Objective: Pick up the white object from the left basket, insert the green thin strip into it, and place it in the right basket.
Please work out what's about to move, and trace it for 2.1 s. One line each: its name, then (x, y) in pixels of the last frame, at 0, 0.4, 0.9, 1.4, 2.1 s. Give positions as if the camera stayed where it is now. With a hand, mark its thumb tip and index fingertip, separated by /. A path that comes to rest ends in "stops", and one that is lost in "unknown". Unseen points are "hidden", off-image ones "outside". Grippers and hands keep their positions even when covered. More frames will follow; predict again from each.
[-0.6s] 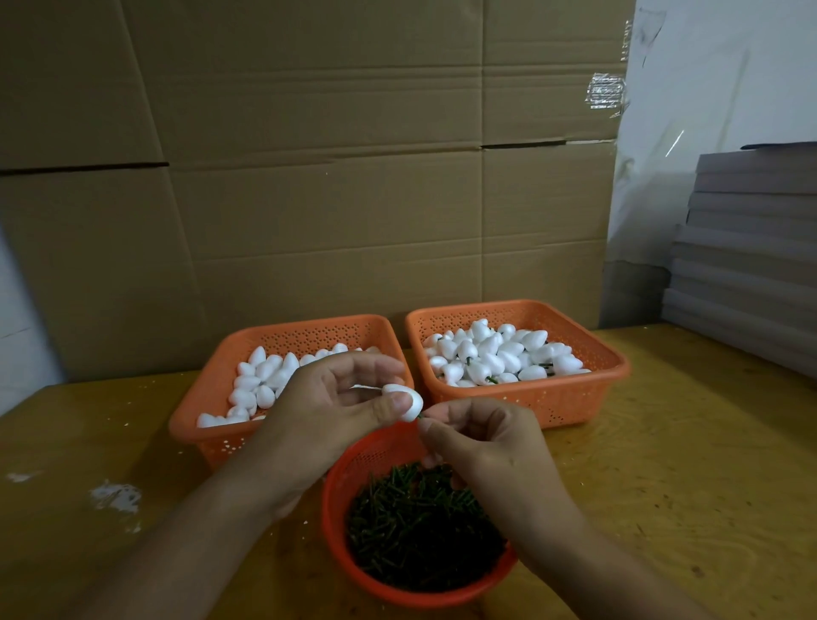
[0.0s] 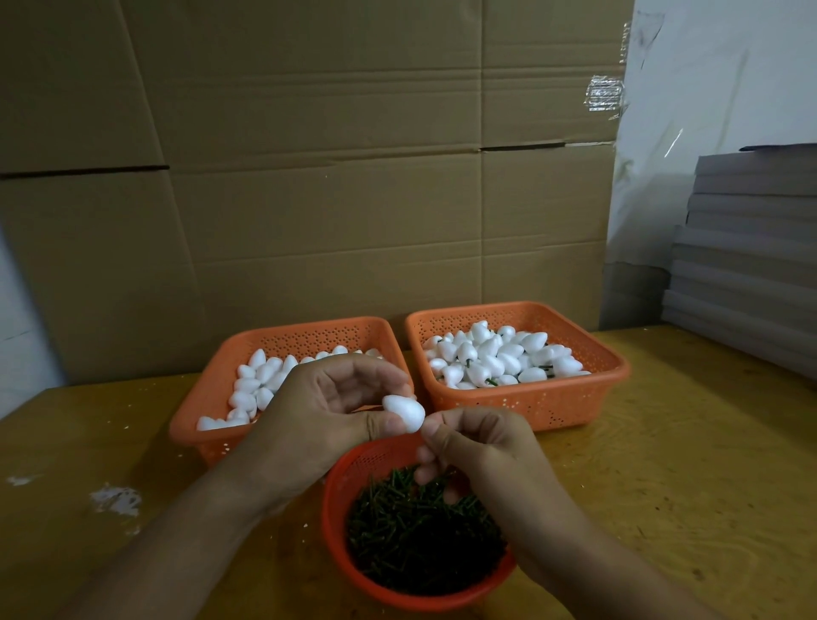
white teardrop foam bud: (405, 412) (408, 410) (391, 389) hidden hidden
thin green stem: (418, 407) (416, 399) (414, 389) hidden hidden
left hand: (408, 428)/(408, 387) (408, 404)/(411, 393) (401, 384)/(398, 377) (517, 326)/(500, 311) (341, 431)/(344, 434)
right hand: (423, 421)/(412, 441) (424, 417)/(417, 450) (443, 394)/(431, 425) (418, 444)/(397, 446) (382, 546)/(381, 513)

